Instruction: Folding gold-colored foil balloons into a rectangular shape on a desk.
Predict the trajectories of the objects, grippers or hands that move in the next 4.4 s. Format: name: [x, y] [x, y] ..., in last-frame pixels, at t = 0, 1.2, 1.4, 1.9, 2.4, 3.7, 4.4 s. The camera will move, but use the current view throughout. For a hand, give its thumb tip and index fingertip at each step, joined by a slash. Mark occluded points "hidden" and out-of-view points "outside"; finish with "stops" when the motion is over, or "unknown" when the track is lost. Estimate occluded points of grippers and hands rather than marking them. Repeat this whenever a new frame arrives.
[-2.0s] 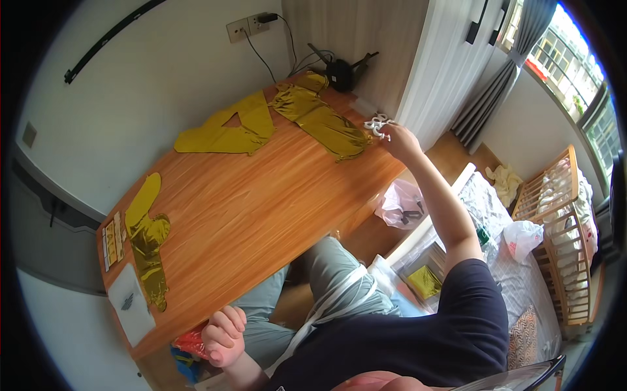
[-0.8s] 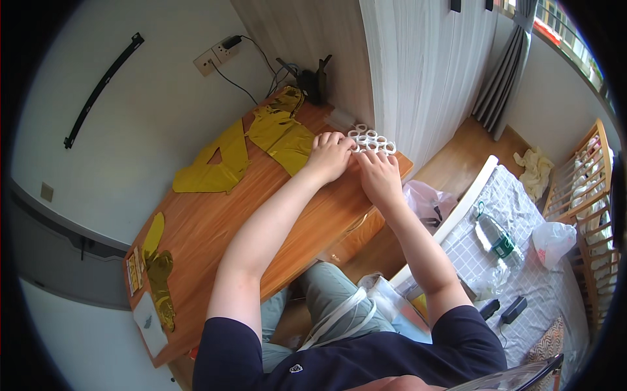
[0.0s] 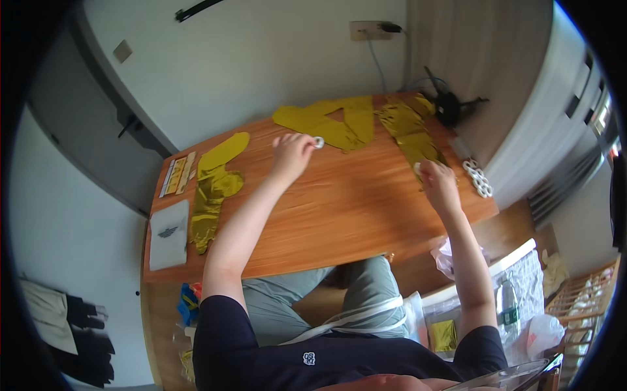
pair of small white ribbon rolls: [315, 142] [257, 140] stops
pair of small white ribbon rolls: [420, 169] [274, 134] stops
pair of small white ribbon rolls: [464, 169] [464, 169] [464, 169] [464, 169] [463, 170] [296, 162] [261, 146]
pair of small white ribbon rolls: [474, 183] [474, 183] [474, 183] [474, 183] [475, 181] [334, 146] [276, 142]
left hand: [314, 148]/[314, 146] [256, 147]/[248, 133] [235, 175]/[225, 155] [304, 205]/[307, 183] [458, 175]/[466, 166] [296, 166]/[297, 163] [264, 148]/[263, 144]
right hand: [423, 174]/[421, 167] [287, 134]/[275, 123] [343, 145]/[328, 134] [493, 184]/[492, 175] [471, 187]/[475, 173] [341, 149]/[333, 143] [279, 141]/[270, 138]

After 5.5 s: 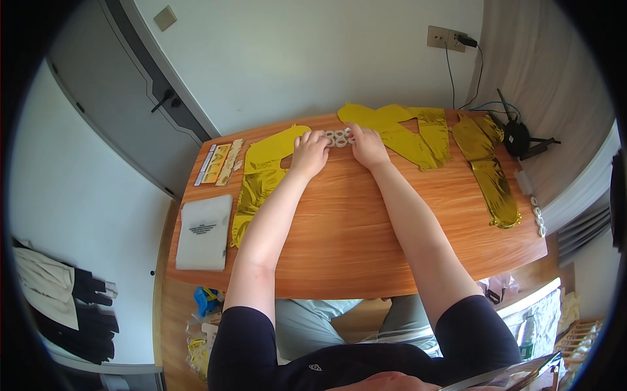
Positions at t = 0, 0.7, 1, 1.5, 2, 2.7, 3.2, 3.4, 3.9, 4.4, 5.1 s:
left hand: [325, 149]/[328, 143] [341, 150]/[339, 141] [339, 148]/[336, 144] [340, 148]/[343, 138] [341, 149]/[335, 136] [315, 141]/[306, 126] [326, 230]/[312, 208] [377, 243]/[374, 221] [522, 217]/[532, 205] [524, 200]/[530, 197] [527, 203]/[527, 202]
right hand: [356, 138]/[347, 124] [356, 140]/[350, 125] [356, 138]/[353, 125] [360, 137]/[359, 125] [361, 137]/[362, 123] [357, 132]/[361, 120] [475, 160]/[470, 158] [542, 208]/[542, 203] [538, 221]/[543, 215] [534, 220]/[538, 216] [534, 219]/[535, 214]

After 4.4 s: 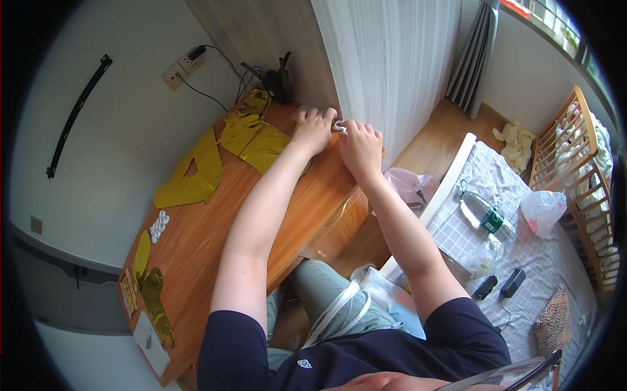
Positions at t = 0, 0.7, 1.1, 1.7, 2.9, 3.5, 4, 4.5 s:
pair of small white ribbon rolls: [334, 122] [327, 124] [205, 221] [163, 247] [158, 243] stops
pair of small white ribbon rolls: [349, 132] [344, 134] [343, 131] [206, 229] [162, 233] stops
left hand: [328, 127]/[333, 117] [326, 129]/[326, 128] [208, 223]/[207, 222] [166, 243]/[169, 242] [167, 241]/[169, 232] [160, 247]/[151, 238] [168, 243]/[153, 233] [170, 241]/[154, 227]
right hand: [347, 136]/[346, 128] [348, 133]/[346, 129] [349, 130]/[346, 123] [223, 215]/[219, 215] [173, 223]/[167, 223] [172, 213]/[165, 211] [181, 211]/[174, 201] [164, 184]/[159, 171]

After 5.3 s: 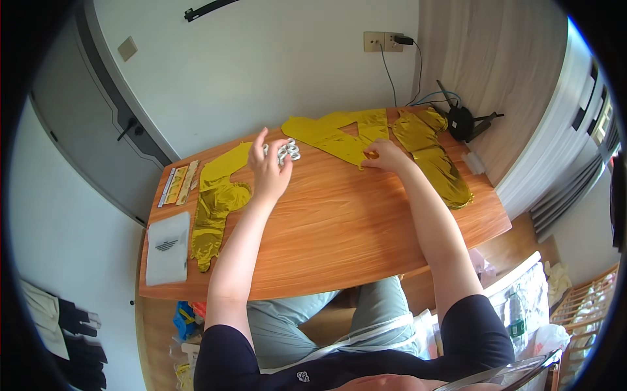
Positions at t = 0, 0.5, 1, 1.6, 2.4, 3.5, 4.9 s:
gold foil letter A balloon: [347, 137] [346, 133] [347, 132] [348, 133] [351, 131] [374, 51] [427, 357]
left hand: [288, 157]/[287, 143] [352, 160]/[341, 145] [354, 163]/[350, 149] [351, 163]/[346, 147] [356, 159]/[337, 147] [359, 162]/[341, 149] [385, 340]/[402, 297]
right hand: [362, 164]/[367, 152] [358, 158]/[362, 150] [363, 146]/[367, 147] [360, 155]/[366, 145] [367, 139]/[372, 136] [400, 5]/[405, 6] [484, 388]/outside

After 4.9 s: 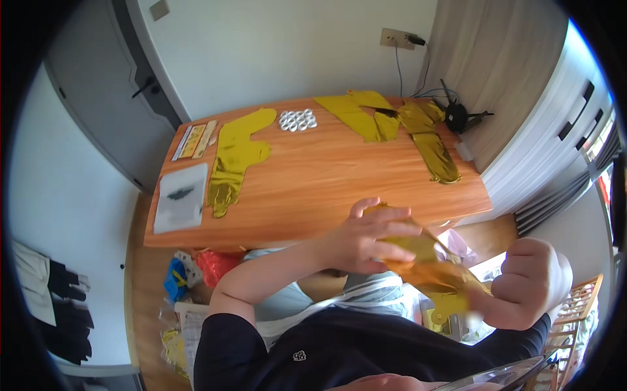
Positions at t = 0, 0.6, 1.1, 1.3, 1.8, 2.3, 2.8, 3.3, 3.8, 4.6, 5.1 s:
gold foil letter A balloon: [431, 269] [334, 203] [311, 190] [316, 184] [293, 181] stops
gold foil letter F balloon: [236, 154] [236, 154] [236, 154] [236, 154] [236, 154] [236, 154] [236, 154] [237, 156] [236, 156] [247, 128] [288, 143]
left hand: [391, 271]/[407, 228] [297, 198]/[284, 181] [280, 196]/[264, 177] [283, 211]/[266, 185] [251, 196]/[239, 176] [223, 208]/[202, 195] [229, 211]/[210, 196] [229, 212]/[211, 197] [228, 213]/[215, 201] [229, 210]/[226, 203] [231, 211]/[228, 203]
right hand: [481, 290]/[477, 287] [325, 140]/[326, 121] [348, 214]/[349, 199] [353, 207]/[351, 189] [366, 185]/[362, 178] [236, 211]/[232, 205] [221, 204]/[224, 199] [224, 206]/[226, 202] [223, 170]/[230, 176] [242, 111]/[250, 108] outside

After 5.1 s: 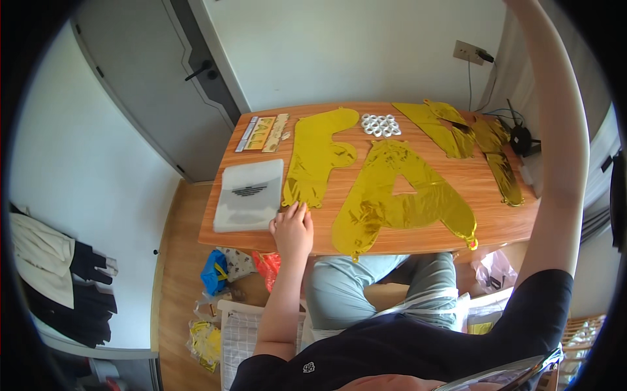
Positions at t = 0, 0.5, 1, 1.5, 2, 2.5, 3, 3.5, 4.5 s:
gold foil letter F balloon: [372, 148] [432, 179] [410, 195] [400, 192] stops
left hand: [308, 214]/[303, 205] [307, 217]/[301, 207] [303, 216]/[300, 209] [304, 214]/[297, 207] [303, 215]/[297, 209] [300, 213]/[295, 206] [368, 153]/[367, 137] [375, 133]/[371, 120] [360, 184]/[366, 163]

